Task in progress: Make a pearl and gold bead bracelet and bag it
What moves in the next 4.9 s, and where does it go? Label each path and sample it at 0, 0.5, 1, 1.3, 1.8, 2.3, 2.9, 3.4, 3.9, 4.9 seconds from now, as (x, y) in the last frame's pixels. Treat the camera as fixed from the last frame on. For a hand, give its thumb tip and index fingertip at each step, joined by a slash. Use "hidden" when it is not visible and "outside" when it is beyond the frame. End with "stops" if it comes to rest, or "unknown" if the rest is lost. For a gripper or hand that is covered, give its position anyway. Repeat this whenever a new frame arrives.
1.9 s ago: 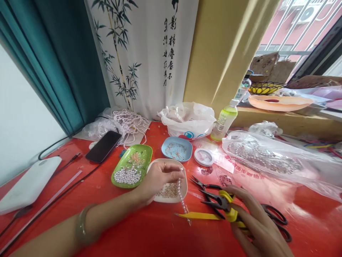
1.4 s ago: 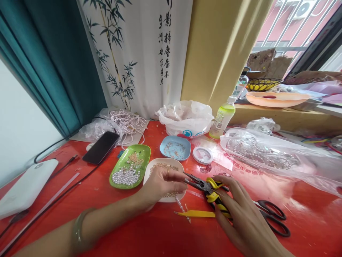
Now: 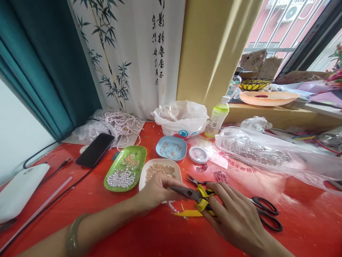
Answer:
pearl and gold bead bracelet: (173, 207) (170, 208) (170, 208) (171, 207) (172, 207) (176, 209) (177, 208) (174, 208) (173, 209) (177, 183)
yellow and black long-nose pliers: (200, 198) (206, 200) (237, 177) (247, 182) stops
left hand: (187, 199)/(193, 191) (185, 191)/(185, 188) (186, 192)/(189, 177) (186, 191)/(182, 180) (186, 193)/(183, 191) (188, 197)/(185, 197) (189, 197)/(185, 198) (188, 195)/(184, 194) (186, 189)/(186, 186) (175, 136)/(179, 137)
right hand: (204, 202)/(207, 202) (203, 206)/(206, 214) (238, 180)/(246, 186) (206, 188)/(199, 180) (191, 195)/(188, 197) (191, 198)/(187, 200) (195, 195)/(188, 199) (196, 194)/(189, 192) (197, 189)/(189, 186) (183, 187)/(176, 185)

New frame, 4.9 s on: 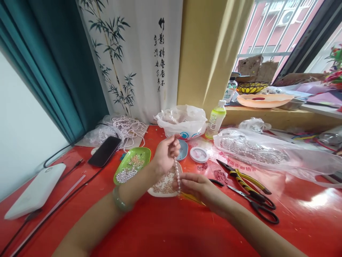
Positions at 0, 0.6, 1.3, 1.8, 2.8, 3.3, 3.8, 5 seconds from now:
pearl and gold bead bracelet: (177, 176) (175, 155) (197, 173) (204, 180) (171, 185) (164, 192) (156, 195) (161, 235)
left hand: (175, 136)/(179, 137) (164, 126)/(164, 124) (200, 145)/(202, 148) (215, 170)/(212, 166) (188, 162)/(192, 185) (178, 162)/(187, 196) unknown
right hand: (183, 179)/(177, 179) (185, 182)/(180, 185) (215, 145)/(209, 154) (221, 151)/(215, 154) (193, 167)/(185, 172) (187, 182)/(185, 191) (189, 190)/(191, 195) (182, 209)/(185, 218)

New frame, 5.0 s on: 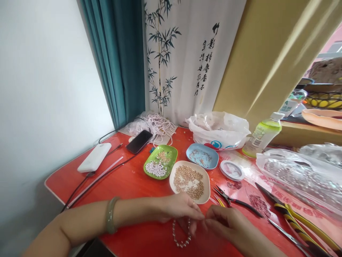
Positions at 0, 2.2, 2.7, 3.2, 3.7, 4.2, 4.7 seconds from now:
pearl and gold bead bracelet: (182, 237) hidden hidden (198, 217) (179, 222) (160, 228) hidden

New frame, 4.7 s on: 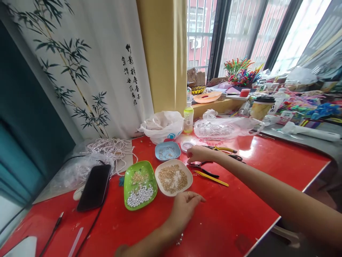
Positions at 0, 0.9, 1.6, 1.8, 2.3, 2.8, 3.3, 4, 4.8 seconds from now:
pearl and gold bead bracelet: hidden hidden hidden hidden (211, 193) (207, 195) (204, 197) stops
small black-handled pliers: (202, 168) (202, 168) (208, 158) (209, 159) (217, 162) stops
right hand: (189, 163)/(189, 158) (214, 165)/(209, 165) (211, 165)/(211, 167) (212, 166)/(211, 172) (204, 166)/(205, 167) (204, 176)/(203, 177) (203, 183)/(206, 183) (203, 183)/(206, 182) (201, 181)/(205, 183)

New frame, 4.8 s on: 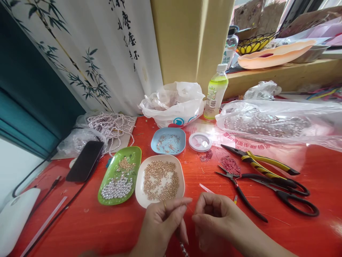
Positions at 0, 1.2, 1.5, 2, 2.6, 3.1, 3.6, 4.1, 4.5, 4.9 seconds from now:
pearl and gold bead bracelet: (183, 248) (184, 249) (184, 249) (185, 254) hidden hidden (192, 238) (190, 239) (188, 220) (195, 214)
left hand: (185, 205)/(191, 200) (185, 206)/(191, 199) (185, 206)/(192, 200) (191, 212)/(194, 198) (193, 252)/(207, 238) (191, 250)/(204, 244) (171, 193)/(167, 202) (174, 187)/(170, 195) (168, 180)/(166, 186) (158, 171)/(158, 176)
right hand: (189, 215)/(198, 218) (190, 221)/(199, 222) (190, 220)/(199, 222) (190, 218)/(195, 222) outside/(201, 246) (199, 256)/(193, 247) (194, 217)/(195, 226) (181, 188)/(170, 189) (173, 185)/(169, 190) (183, 180)/(183, 188)

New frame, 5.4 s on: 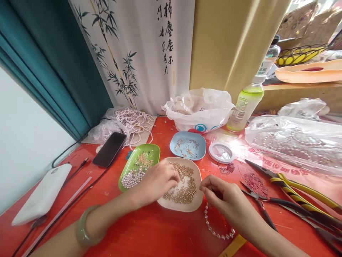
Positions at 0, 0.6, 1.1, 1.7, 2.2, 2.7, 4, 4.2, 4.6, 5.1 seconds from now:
pearl and gold bead bracelet: (217, 227) (216, 233) (218, 235) (216, 236) (218, 240) outside (216, 251) (214, 255) (206, 247) (199, 238)
left hand: (176, 180)/(179, 185) (180, 181)/(181, 182) (190, 181)/(193, 182) (193, 187)/(192, 182) (197, 189)/(194, 190) (216, 228)/(219, 228) (224, 232)/(223, 223) (220, 227)/(218, 226) (210, 212)/(208, 212) (199, 197)/(196, 200)
right hand: (205, 189)/(206, 197) (199, 194)/(200, 202) (202, 194)/(202, 203) (197, 190)/(199, 201) (199, 189)/(198, 188) (213, 189)/(219, 203) (217, 181)/(217, 190) (214, 178)/(215, 186) (208, 187)/(206, 188) (225, 200)/(222, 206)

